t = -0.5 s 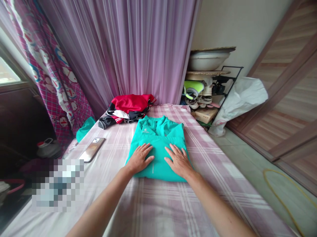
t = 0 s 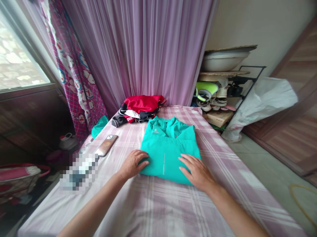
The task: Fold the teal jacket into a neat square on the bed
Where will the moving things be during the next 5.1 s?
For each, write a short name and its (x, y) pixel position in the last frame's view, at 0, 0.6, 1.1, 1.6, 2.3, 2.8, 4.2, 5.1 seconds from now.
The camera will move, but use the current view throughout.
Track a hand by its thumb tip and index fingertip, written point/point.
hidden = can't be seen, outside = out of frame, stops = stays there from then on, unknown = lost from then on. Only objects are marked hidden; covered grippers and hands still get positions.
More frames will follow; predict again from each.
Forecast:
left hand: (149, 164)/(151, 156) (143, 170)/(147, 159) (136, 153)/(136, 158) (145, 125)/(142, 128) (151, 135)/(148, 127) (158, 140)/(157, 134) (144, 131)/(141, 135) (142, 130)/(140, 132)
right hand: (181, 167)/(178, 159) (198, 177)/(193, 166) (207, 162)/(205, 153) (186, 130)/(191, 127) (179, 134)/(178, 129) (172, 142)/(175, 136) (182, 151)/(182, 144) (182, 151)/(182, 144)

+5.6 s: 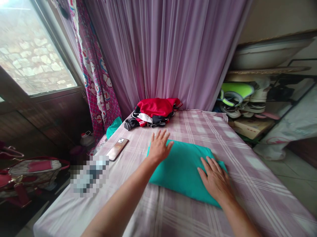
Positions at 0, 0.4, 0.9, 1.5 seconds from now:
left hand: (169, 143)/(167, 135) (177, 154)/(172, 145) (177, 155)/(172, 145) (171, 155)/(169, 146)
right hand: (200, 168)/(200, 158) (194, 157)/(195, 149) (187, 156)/(187, 149) (203, 170)/(203, 160)

